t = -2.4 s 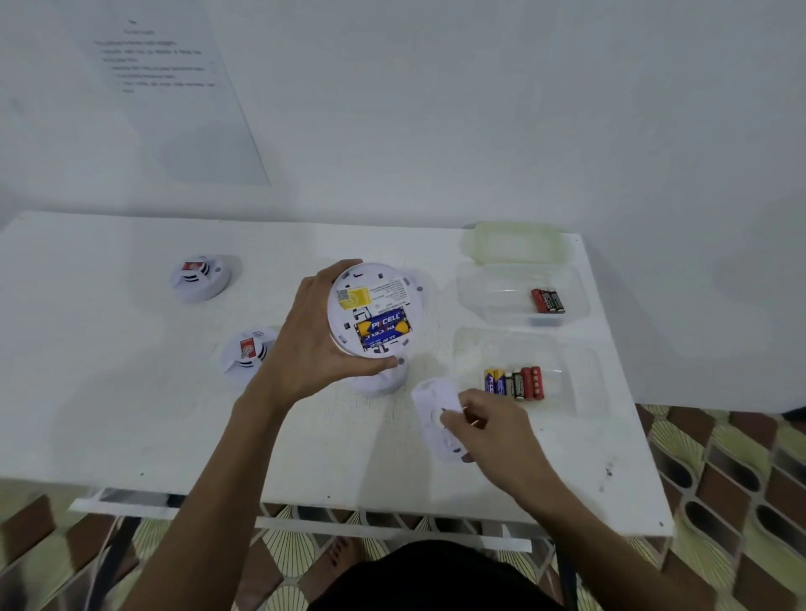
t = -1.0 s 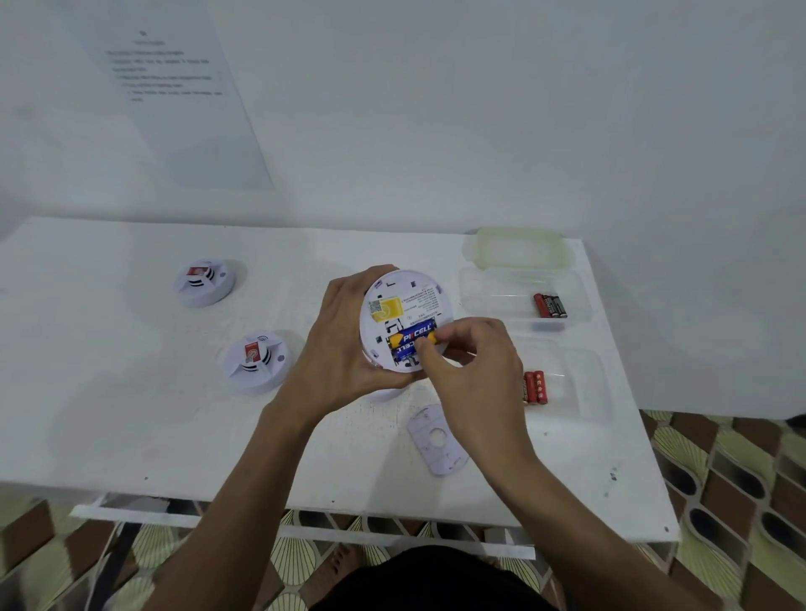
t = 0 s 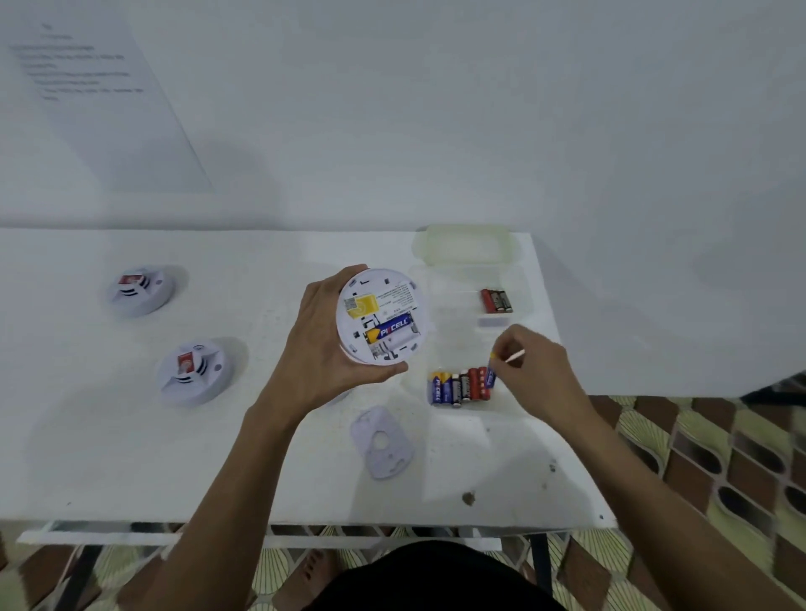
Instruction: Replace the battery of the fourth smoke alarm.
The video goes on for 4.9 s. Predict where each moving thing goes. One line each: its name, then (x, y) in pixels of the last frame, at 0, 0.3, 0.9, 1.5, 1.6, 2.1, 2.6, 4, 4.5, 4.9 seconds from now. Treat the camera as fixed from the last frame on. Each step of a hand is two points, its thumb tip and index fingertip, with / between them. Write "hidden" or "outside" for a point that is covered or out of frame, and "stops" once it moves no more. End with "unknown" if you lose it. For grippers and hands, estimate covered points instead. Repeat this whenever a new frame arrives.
white round smoke alarm: (382, 316) (407, 325) (388, 324) (380, 341) (382, 341) (385, 327) (398, 321) (372, 290) (376, 293) (369, 290)
blue and yellow battery: (389, 328) (423, 335) (406, 335) (398, 363) (403, 363) (449, 303) (505, 360) (514, 374) stops
red battery: (486, 301) (486, 301) (486, 301) (486, 301) (486, 301) (486, 301) (486, 301) (478, 287) (395, 275) (390, 279)
left hand: (412, 359)/(384, 282) (437, 369)/(403, 292) (419, 370)/(389, 278) (408, 388)/(397, 284) (406, 392)/(398, 288) (410, 375)/(384, 277) (420, 369)/(390, 281) (394, 333)/(371, 250) (399, 337)/(376, 254) (397, 332)/(372, 246)
right hand: (495, 359)/(496, 358) (502, 369)/(499, 370) (430, 336)/(429, 328) (393, 354)/(377, 360) (395, 360)/(381, 364) (449, 309)/(454, 292) (506, 363)/(505, 363) (483, 291)/(480, 289) (406, 280)/(404, 264) (387, 295)/(371, 285)

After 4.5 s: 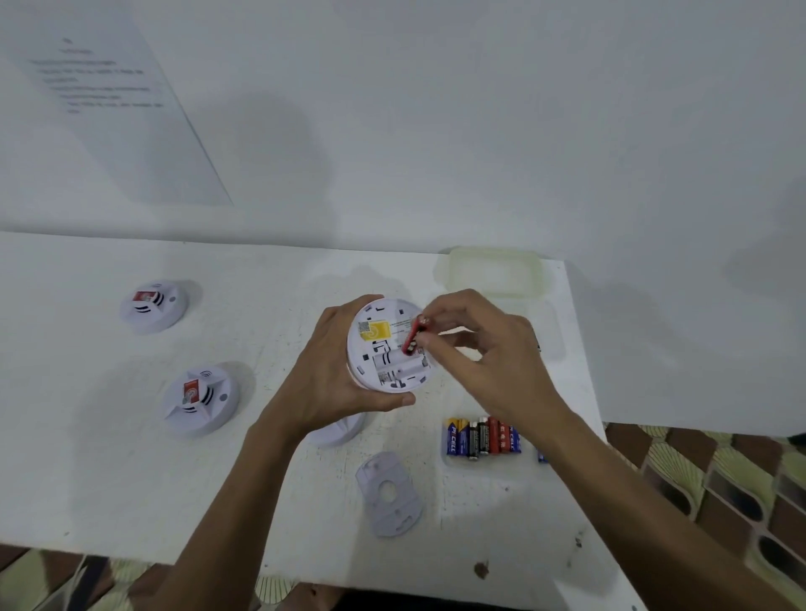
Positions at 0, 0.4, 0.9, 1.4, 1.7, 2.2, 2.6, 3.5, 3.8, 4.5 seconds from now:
white round smoke alarm: (390, 345) (382, 349) (379, 346) (383, 343) (394, 344) (391, 346) (388, 342) (379, 338) (373, 334) (347, 337)
red battery: (412, 334) (405, 340) (397, 347) (388, 354) (402, 353) (400, 353) (396, 349) (382, 350) (376, 349) (342, 353)
blue and red battery: hidden hidden hidden hidden hidden (503, 344) (500, 324) (414, 344) (392, 355) (361, 360)
left hand: (413, 398)/(392, 301) (410, 400)/(388, 298) (414, 397)/(393, 291) (410, 395)/(400, 303) (416, 396)/(393, 298) (413, 386)/(386, 304) (410, 383)/(385, 300) (408, 385)/(381, 288) (396, 377)/(363, 281) (374, 375)/(343, 284)
right hand: (424, 337)/(423, 320) (402, 351)/(385, 340) (409, 348)/(376, 354) (504, 311)/(488, 310) (513, 342)/(499, 355) (509, 334)/(486, 344) (487, 331)/(507, 319) (421, 336)/(425, 326) (412, 353)/(418, 345) (403, 354)/(392, 332)

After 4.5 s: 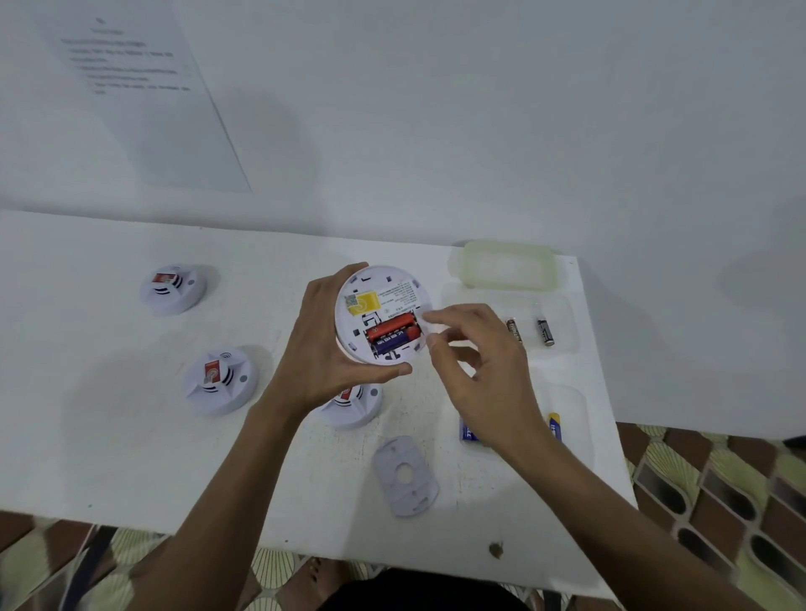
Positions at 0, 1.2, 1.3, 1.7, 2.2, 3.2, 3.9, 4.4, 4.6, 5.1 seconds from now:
white round smoke alarm: (383, 316) (331, 368) (335, 366) (349, 359) (354, 355) (350, 336) (363, 341) (345, 346) (353, 352) (373, 345)
white plastic back plate: (405, 475) (416, 394) (424, 377) (378, 355) (365, 352) (354, 335) hidden hidden hidden hidden
red battery: (390, 326) (337, 379) (342, 377) (339, 376) hidden hidden hidden hidden hidden hidden
blue and red battery: (395, 339) (342, 393) (347, 391) (344, 391) hidden hidden hidden hidden hidden hidden
left hand: (408, 353)/(379, 265) (352, 415)/(330, 323) (359, 415)/(332, 320) (369, 393)/(356, 306) (371, 383)/(359, 299) (374, 365)/(361, 288) (387, 375)/(369, 286) (346, 391)/(339, 295) (344, 402)/(341, 303) (366, 399)/(360, 295)
right hand: (433, 335)/(423, 314) (400, 398)/(413, 408) (404, 370)/(415, 378) (349, 364)/(382, 344) (340, 366)/(360, 332) (389, 319)/(372, 309) (382, 337)/(377, 306) (382, 346)/(368, 298) (387, 351)/(375, 302) (410, 346)/(398, 296)

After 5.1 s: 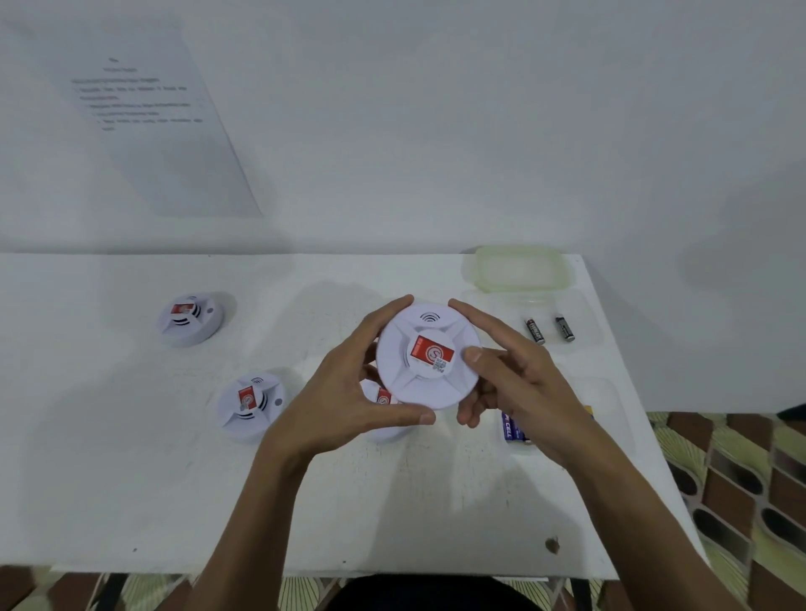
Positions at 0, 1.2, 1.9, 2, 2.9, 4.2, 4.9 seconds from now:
white round smoke alarm: (428, 354) (441, 346) (440, 345) (439, 345) (439, 345) (435, 344) (326, 319)
left hand: (425, 408)/(407, 307) (439, 394)/(420, 299) (436, 395)/(418, 294) (435, 395)/(418, 296) (438, 397)/(422, 293) (435, 394)/(417, 294) (321, 362)/(306, 278)
right hand: (467, 351)/(449, 304) (466, 403)/(465, 289) (461, 396)/(460, 290) (460, 395)/(460, 291) (459, 396)/(460, 291) (455, 392)/(455, 291) (336, 363)/(346, 283)

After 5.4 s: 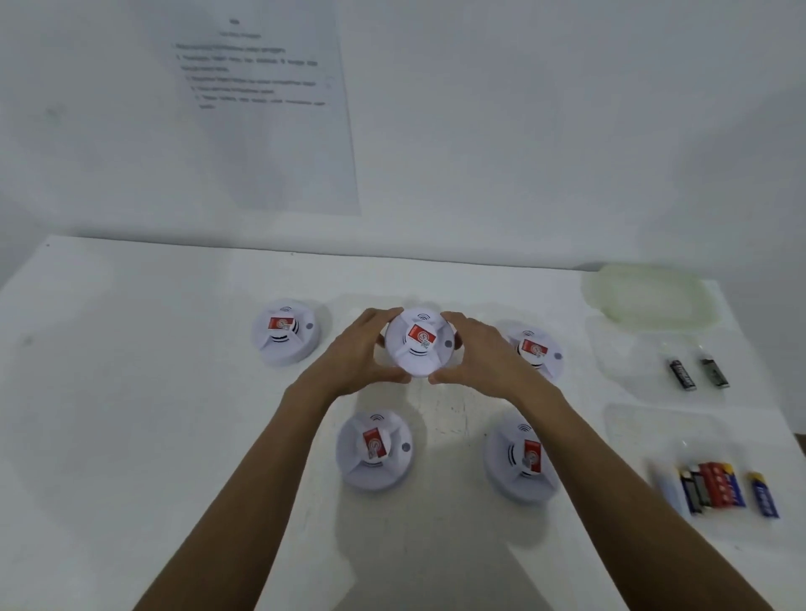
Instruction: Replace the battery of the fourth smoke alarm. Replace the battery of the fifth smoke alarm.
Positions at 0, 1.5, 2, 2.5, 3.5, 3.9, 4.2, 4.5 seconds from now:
white round smoke alarm: (286, 331) (287, 331) (366, 342) (577, 402) (744, 450) (690, 426) (710, 442) (664, 439)
white plastic back plate: hidden hidden hidden (555, 388) (690, 426) (663, 410) (671, 422) (746, 436)
left hand: (411, 377)/(406, 311) (306, 357)/(273, 304) (397, 392)/(354, 293) (597, 472)/(558, 340) (791, 486)/(765, 382) (710, 464)/(672, 363) (768, 488)/(687, 373) (700, 501)/(662, 376)
right hand: (425, 380)/(436, 321) (321, 326)/(314, 324) (407, 346)/(390, 321) (617, 414)/(626, 375) (708, 495)/(753, 390) (697, 468)/(725, 399) (689, 475)/(737, 388) outside/(803, 437)

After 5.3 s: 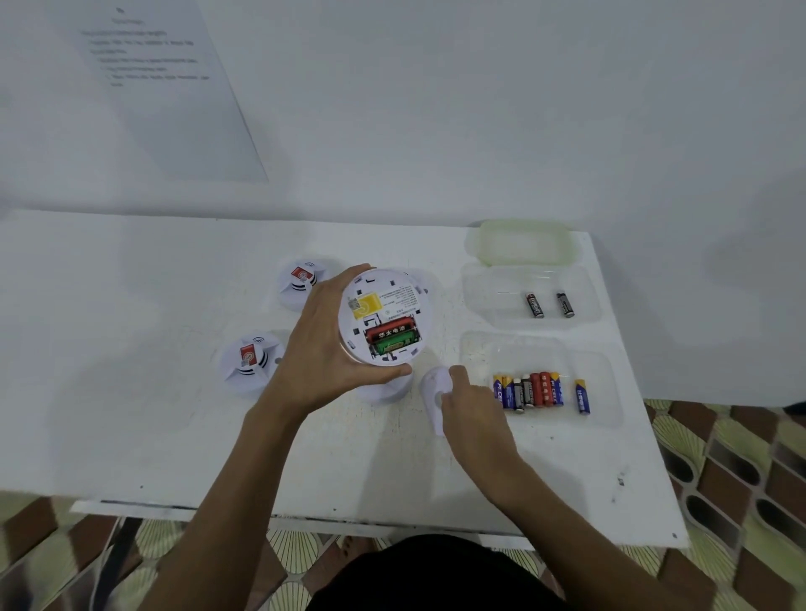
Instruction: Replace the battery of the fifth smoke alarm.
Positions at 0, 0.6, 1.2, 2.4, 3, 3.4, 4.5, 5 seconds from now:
white round smoke alarm: (383, 317) (381, 323) (391, 318) (423, 312) (442, 325) (438, 321) (440, 325) (440, 319)
green battery: (397, 340) (394, 347) (403, 344) (525, 358) (510, 379) stops
red battery: (390, 328) (389, 334) (398, 330) (429, 324) (446, 335) (440, 335) (469, 315) (528, 368)
left hand: (409, 363)/(377, 271) (408, 367)/(377, 274) (420, 358)/(384, 269) (448, 357)/(412, 264) (468, 366)/(432, 279) (463, 358)/(441, 273) (465, 369)/(439, 278) (464, 365)/(430, 274)
right hand: (433, 435)/(444, 407) (442, 351)/(446, 351) (417, 339)/(422, 335) (529, 349)/(539, 347) (513, 336)/(512, 340) (435, 340)/(437, 325) (468, 321)/(470, 313) (524, 367)/(530, 359)

